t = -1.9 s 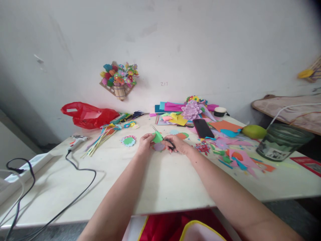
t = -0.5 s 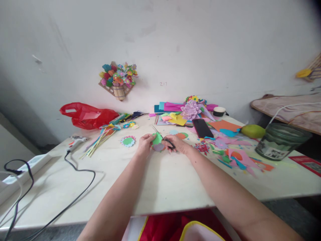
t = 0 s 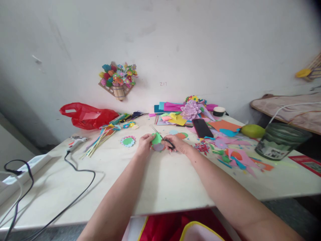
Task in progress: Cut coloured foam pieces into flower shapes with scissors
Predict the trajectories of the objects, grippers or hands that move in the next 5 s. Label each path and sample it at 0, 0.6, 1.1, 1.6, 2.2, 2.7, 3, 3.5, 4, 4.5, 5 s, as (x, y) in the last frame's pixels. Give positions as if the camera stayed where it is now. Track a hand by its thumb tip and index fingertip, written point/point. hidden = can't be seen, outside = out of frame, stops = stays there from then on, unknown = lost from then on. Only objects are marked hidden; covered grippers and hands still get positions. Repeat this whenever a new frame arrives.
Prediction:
black-handled scissors: (164, 139) (163, 139) (164, 140) (166, 140) (166, 141) (166, 141) (166, 141) (166, 141) (167, 137) (169, 134) (166, 136)
left hand: (157, 135)/(154, 137) (156, 135)/(154, 136) (156, 135)/(154, 136) (158, 137)/(156, 137) (159, 138)/(156, 139) (158, 138)/(157, 139) (158, 138)/(158, 137) (157, 138)/(156, 137) (159, 138)/(157, 139) (162, 140)/(162, 142) (161, 139)/(159, 138)
right hand: (161, 143)/(164, 145) (160, 146)/(163, 145) (162, 145)/(165, 145) (163, 144)/(168, 147) (164, 145)/(167, 148) (164, 145)/(168, 148) (164, 146)/(168, 148) (164, 146)/(168, 147) (164, 142)/(166, 143) (165, 140)/(166, 135) (163, 142)/(164, 136)

